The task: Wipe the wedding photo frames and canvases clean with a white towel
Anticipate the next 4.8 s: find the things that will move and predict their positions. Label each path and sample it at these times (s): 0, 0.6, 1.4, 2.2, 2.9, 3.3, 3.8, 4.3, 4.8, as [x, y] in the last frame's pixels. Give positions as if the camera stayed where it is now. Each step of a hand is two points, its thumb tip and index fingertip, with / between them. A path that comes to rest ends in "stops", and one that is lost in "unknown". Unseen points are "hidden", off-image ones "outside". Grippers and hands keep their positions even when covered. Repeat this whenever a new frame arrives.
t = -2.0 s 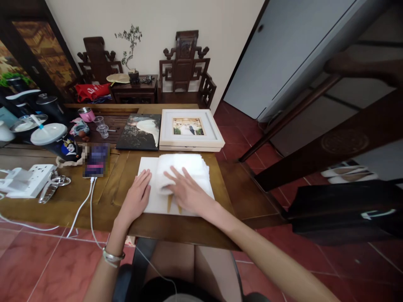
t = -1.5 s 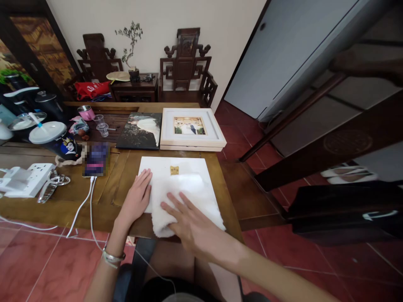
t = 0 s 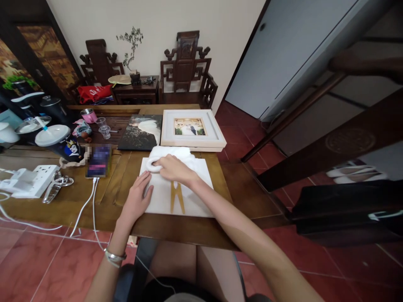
white towel: [173, 159] [217, 194] [218, 196] [218, 191] [204, 171] [212, 187] [211, 182] [209, 177] [212, 191]
right hand: [164, 169]/[153, 171] [231, 218]/[202, 219] [234, 221]/[206, 224] [243, 214]/[210, 213] [210, 192]/[192, 188] [225, 213]/[200, 211] [219, 205]/[194, 201] [218, 199]/[194, 195] [224, 217]/[197, 213]

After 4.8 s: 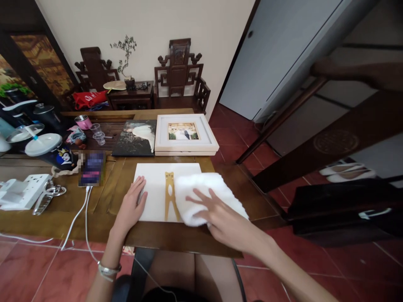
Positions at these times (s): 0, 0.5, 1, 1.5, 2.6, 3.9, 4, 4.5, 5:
white towel: [207, 196] [199, 171] [209, 207] [200, 179] [210, 208] [194, 176] [191, 177] [191, 193] [181, 214]
right hand: [219, 223]/[192, 220] [204, 190]/[184, 186] [229, 238]/[200, 236] [206, 197]/[186, 193] [228, 234]/[199, 235] [195, 198]/[176, 189] [188, 198]/[171, 192] [194, 219]/[172, 216] [169, 241]/[163, 241]

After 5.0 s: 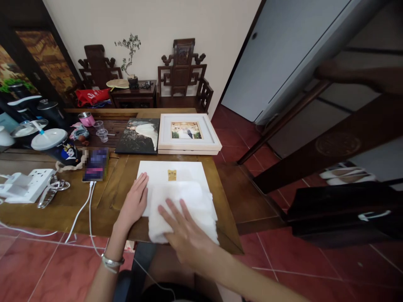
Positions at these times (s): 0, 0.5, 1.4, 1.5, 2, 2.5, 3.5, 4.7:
white towel: [183, 211] [177, 171] [159, 194] [167, 197] [155, 165] [200, 180] [212, 211] [208, 197]
left hand: [148, 189]/[151, 176] [145, 186]/[149, 176] [122, 180]/[135, 168] [134, 181]/[142, 172] [147, 188]/[150, 179] stops
right hand: [171, 236]/[165, 236] [167, 187]/[157, 181] [154, 218]/[141, 215] [165, 219]/[150, 217] [144, 169]/[140, 173] [205, 193]/[185, 188] [228, 237]/[199, 235] [216, 213]/[194, 207]

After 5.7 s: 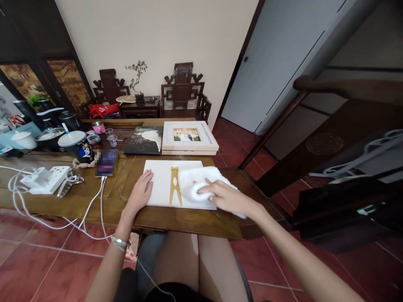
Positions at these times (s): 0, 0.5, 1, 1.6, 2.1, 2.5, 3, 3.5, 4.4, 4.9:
white towel: [205, 185] [204, 184] [201, 176] [213, 203] [199, 168] [211, 201] [199, 166] [210, 198] [212, 200] [198, 163]
right hand: [214, 198]/[196, 193] [214, 202]/[192, 200] [208, 186]/[190, 183] [232, 228]/[205, 227] [202, 180]/[184, 176] [228, 224]/[203, 222] [202, 173]/[186, 172] [227, 220]/[203, 216] [229, 225]/[202, 223] [201, 168]/[186, 167]

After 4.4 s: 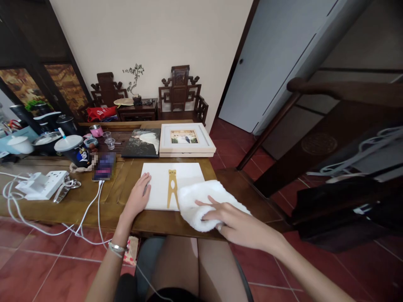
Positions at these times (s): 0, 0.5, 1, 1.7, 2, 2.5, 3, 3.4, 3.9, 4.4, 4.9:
white towel: [209, 203] [195, 166] [212, 201] [192, 207] [185, 172] [181, 195] [178, 185] [180, 174] [172, 194] [157, 166] [200, 175]
right hand: [226, 228]/[200, 227] [198, 171]/[183, 170] [221, 215]/[199, 209] [205, 234]/[179, 234] [180, 187]/[166, 181] [188, 216]/[167, 217] [173, 206]/[161, 202] [174, 188]/[163, 184] [172, 217]/[159, 218] [151, 171]/[146, 176] [201, 184]/[187, 180]

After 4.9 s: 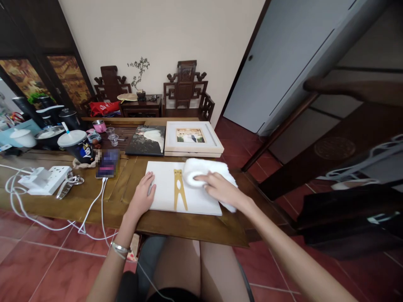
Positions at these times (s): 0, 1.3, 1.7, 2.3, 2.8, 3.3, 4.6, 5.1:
white towel: [207, 176] [208, 177] [208, 177] [207, 176] [215, 193] [208, 180] [212, 192] [206, 173]
right hand: [208, 185]/[193, 180] [213, 186]/[197, 182] [212, 185]/[195, 183] [212, 184]/[195, 182] [222, 208]/[202, 203] [213, 189]/[196, 186] [219, 207]/[197, 206] [210, 181]/[193, 179]

